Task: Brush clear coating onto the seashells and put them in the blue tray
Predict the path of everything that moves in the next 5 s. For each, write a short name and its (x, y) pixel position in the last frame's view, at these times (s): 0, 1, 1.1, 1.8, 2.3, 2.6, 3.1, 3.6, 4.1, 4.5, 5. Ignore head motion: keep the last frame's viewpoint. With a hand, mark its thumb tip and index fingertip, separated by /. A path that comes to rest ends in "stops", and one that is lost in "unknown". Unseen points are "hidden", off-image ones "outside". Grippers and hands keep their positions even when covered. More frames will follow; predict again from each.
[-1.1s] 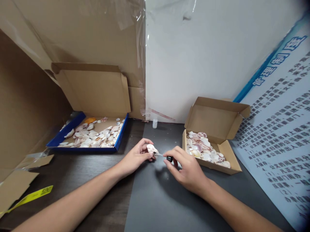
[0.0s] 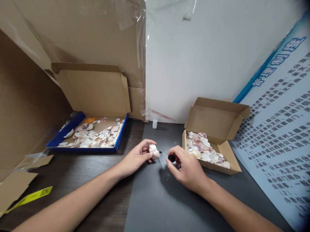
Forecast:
left hand: (156, 154)/(156, 146) (155, 155)/(154, 149) (156, 155)/(155, 149) (158, 155)/(157, 151) (159, 156)/(158, 153) (159, 156)/(158, 153) (156, 156)/(155, 152) (156, 155)/(155, 148) (159, 157)/(151, 151) (159, 157)/(151, 150) (159, 155)/(155, 148)

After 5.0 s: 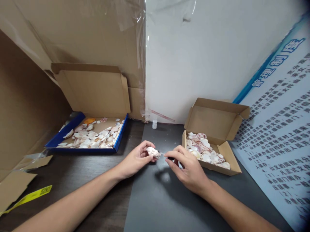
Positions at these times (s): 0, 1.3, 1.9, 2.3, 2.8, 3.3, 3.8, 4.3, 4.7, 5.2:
left hand: (158, 156)/(155, 149) (156, 154)/(154, 149) (157, 156)/(153, 149) (155, 156)/(157, 149) (157, 159)/(161, 151) (158, 159)/(158, 152) (159, 158)/(160, 150) (159, 160)/(158, 150) stops
right hand: (169, 160)/(164, 158) (171, 158)/(170, 154) (171, 158)/(171, 156) (170, 161)/(170, 158) (170, 160)/(169, 158) (172, 159)/(169, 158) (171, 159)/(170, 158) (173, 157)/(168, 154) (172, 158)/(171, 155) (171, 161)/(171, 158)

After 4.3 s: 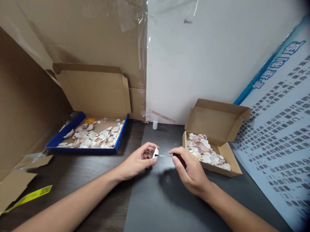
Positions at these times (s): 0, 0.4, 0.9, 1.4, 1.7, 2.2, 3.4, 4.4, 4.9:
left hand: (159, 160)/(159, 150) (160, 161)/(158, 151) (159, 160)/(158, 151) (160, 158)/(155, 150) (159, 156)/(153, 152) (158, 154)/(153, 151) (159, 157)/(153, 149) (156, 156)/(159, 147) (155, 156)/(158, 149)
right hand: (174, 158)/(169, 155) (172, 159)/(171, 155) (171, 161)/(172, 159) (171, 162)/(171, 160) (172, 161)/(172, 159) (172, 163)/(173, 160) (173, 160)/(172, 159) (171, 162)/(170, 159) (169, 163)/(169, 160)

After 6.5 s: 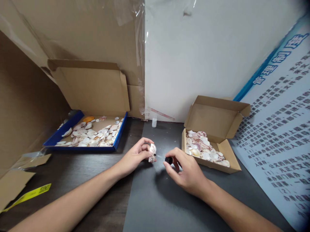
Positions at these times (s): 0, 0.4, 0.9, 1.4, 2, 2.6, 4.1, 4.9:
white seashell with pink speckles: (153, 152) (152, 153) (152, 155) (152, 155) (154, 154) (118, 129) hidden hidden
left hand: (154, 152)/(153, 145) (155, 153)/(154, 146) (156, 154)/(156, 148) (156, 155)/(156, 148) (155, 155)/(157, 148) (114, 131)/(122, 128) (96, 131)/(101, 129) (104, 150)/(107, 151)

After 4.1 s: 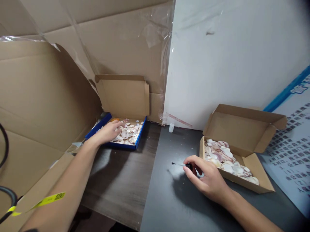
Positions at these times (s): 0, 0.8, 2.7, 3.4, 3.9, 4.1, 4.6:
left hand: (123, 129)/(126, 128) (128, 146)/(130, 148) (130, 132)/(129, 133) (131, 138)/(128, 138) (129, 135)/(128, 134) (131, 134)/(129, 135) (132, 134)/(128, 136)

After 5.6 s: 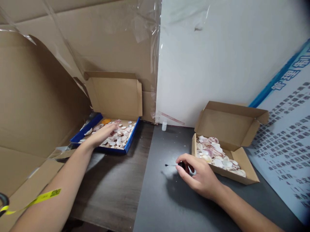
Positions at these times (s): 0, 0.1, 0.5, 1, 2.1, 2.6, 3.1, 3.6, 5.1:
small brush with black cap handle: (180, 165) (179, 165) (179, 165) (179, 165) (183, 153) (184, 156) (180, 157) (180, 156) (181, 155)
left hand: (119, 127)/(115, 131) (119, 126)/(114, 130) (115, 125)/(110, 127) (120, 132)/(119, 134) (171, 152)/(167, 156) (174, 154)/(167, 157) (171, 152)/(165, 154) stops
right hand: (179, 167)/(178, 166) (178, 167)/(178, 167) (178, 167)/(178, 167) (178, 168)/(178, 167) (182, 157)/(181, 153) (182, 159)/(182, 157) (180, 161)/(178, 159) (181, 159)/(177, 156) (183, 158)/(179, 155)

